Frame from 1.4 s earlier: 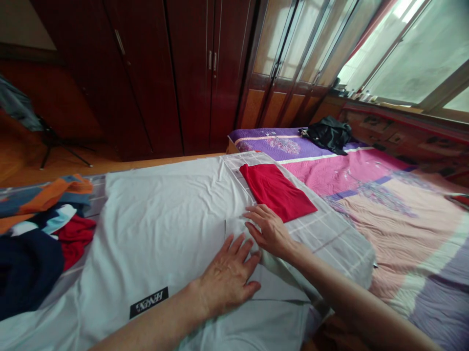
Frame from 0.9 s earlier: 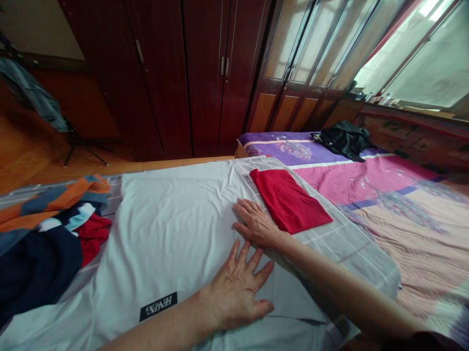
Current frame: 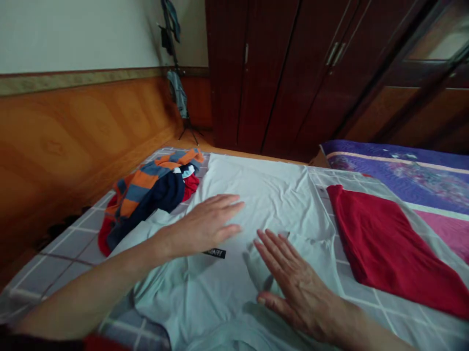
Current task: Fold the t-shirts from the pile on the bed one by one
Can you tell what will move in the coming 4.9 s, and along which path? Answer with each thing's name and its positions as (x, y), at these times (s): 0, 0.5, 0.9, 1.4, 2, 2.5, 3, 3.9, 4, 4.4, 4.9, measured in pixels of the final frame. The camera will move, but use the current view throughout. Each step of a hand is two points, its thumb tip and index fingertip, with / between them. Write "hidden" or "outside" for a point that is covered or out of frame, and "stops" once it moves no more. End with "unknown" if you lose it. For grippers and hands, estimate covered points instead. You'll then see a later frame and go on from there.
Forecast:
white t-shirt: (253, 232) (260, 234) (265, 234) (272, 235) (265, 233) (267, 234) (266, 232) stops
left hand: (240, 229)/(245, 208) (133, 252)/(120, 250) (125, 235)/(117, 236) (194, 230)/(193, 224) (144, 317)/(163, 301) (176, 243)/(183, 241) (202, 206)/(199, 208) (205, 212)/(203, 212) (208, 210)/(205, 211) (207, 208)/(203, 210) (204, 207)/(204, 207)
right hand: (262, 297)/(256, 246) outside/(183, 307) outside/(187, 309) (210, 321)/(199, 299) (217, 271)/(215, 253) (215, 285)/(213, 275) (219, 289)/(218, 282) (218, 283)/(213, 276) (217, 285)/(211, 276) (217, 287)/(211, 277) (218, 284)/(218, 281)

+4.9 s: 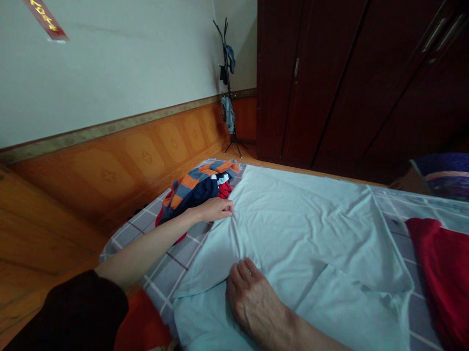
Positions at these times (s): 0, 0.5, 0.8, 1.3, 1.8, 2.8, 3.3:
white t-shirt: (293, 252) (283, 246) (282, 249) (276, 250) (271, 250) (269, 252) (274, 266)
left hand: (230, 213)/(230, 213) (195, 308)/(205, 277) (192, 291)/(200, 293) (189, 296)/(191, 295) (181, 297)/(182, 297) (203, 281)/(216, 252) (182, 324)/(205, 321)
right hand: (232, 290)/(232, 287) (239, 247)/(233, 234) (233, 212)/(236, 212) (227, 211)/(232, 212) (211, 216)/(213, 209) (269, 325)/(257, 290) unknown

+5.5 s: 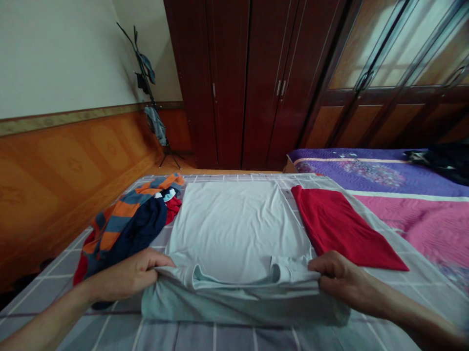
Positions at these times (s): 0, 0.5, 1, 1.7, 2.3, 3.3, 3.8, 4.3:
white t-shirt: (242, 253) (240, 221) (238, 220) (238, 218) (236, 215) (232, 217) (236, 217) (238, 214)
right hand: (321, 290)/(323, 300) (274, 190)/(275, 192) (260, 183)/(262, 184) (246, 184)/(245, 184) (239, 187)/(240, 190) (244, 184)/(246, 186) stops

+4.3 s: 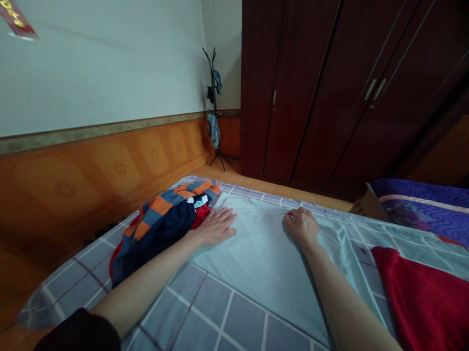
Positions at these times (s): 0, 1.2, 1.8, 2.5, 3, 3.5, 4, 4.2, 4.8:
white t-shirt: (271, 252) (268, 249) (263, 249) (266, 250) (273, 256) (259, 253) stops
left hand: (235, 231)/(237, 216) (198, 203)/(220, 198) (207, 204)/(225, 206) (238, 252)/(241, 230) (265, 267)/(271, 244) (301, 268)/(301, 245) (295, 252)/(297, 240) (293, 251)/(297, 240) (297, 257)/(298, 241)
right hand: (290, 214)/(288, 216) (227, 242)/(232, 224) (329, 301)/(330, 279) (307, 288)/(316, 263) (305, 289)/(311, 266) (304, 292)/(324, 267) (314, 283)/(331, 265) (308, 265)/(313, 246) (313, 235)/(321, 227)

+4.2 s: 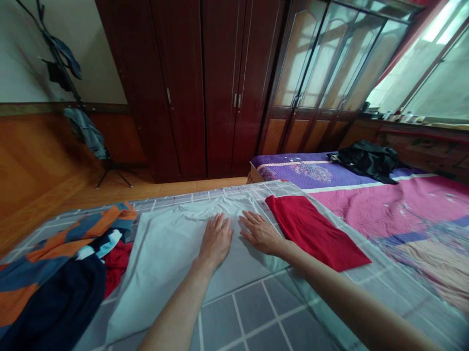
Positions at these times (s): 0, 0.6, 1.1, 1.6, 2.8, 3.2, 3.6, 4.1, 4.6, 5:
white t-shirt: (204, 249) (206, 249) (207, 251) (205, 250) (207, 251) (209, 249) (208, 249) (208, 246) (163, 244) (164, 253)
right hand: (243, 232)/(241, 217) (238, 209)/(240, 201) (239, 209)/(246, 197) (238, 215)/(242, 200) (283, 248)/(290, 249) (287, 245)/(287, 247) (284, 244)/(285, 245) (273, 235)/(276, 236) (121, 285)/(123, 279) (161, 309)/(156, 295)

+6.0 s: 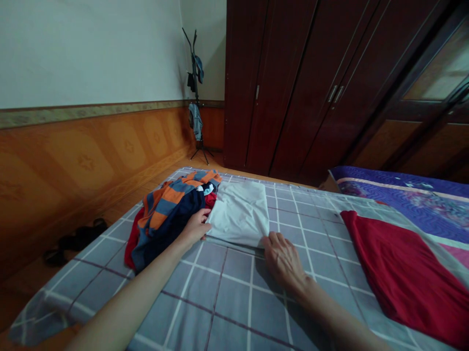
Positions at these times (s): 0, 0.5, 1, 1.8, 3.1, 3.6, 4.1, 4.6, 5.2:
white t-shirt: (240, 214) (242, 216) (253, 265) (251, 248) (252, 256) (252, 257) (251, 257) (252, 261) (256, 256)
left hand: (212, 226)/(213, 212) (213, 234)/(209, 233) (219, 283)/(206, 291) (228, 216)/(224, 216) (244, 214)/(250, 212) (253, 233)/(250, 214) (252, 234)/(248, 213) (251, 234)/(248, 213) (305, 313)/(311, 279)
right hand: (273, 248)/(267, 250) (279, 254)/(272, 255) (316, 325)/(305, 315) (268, 213)/(265, 211) (256, 218)/(253, 210) (252, 226)/(256, 209) (253, 225)/(259, 206) (266, 213)/(269, 204) (275, 209)/(276, 213)

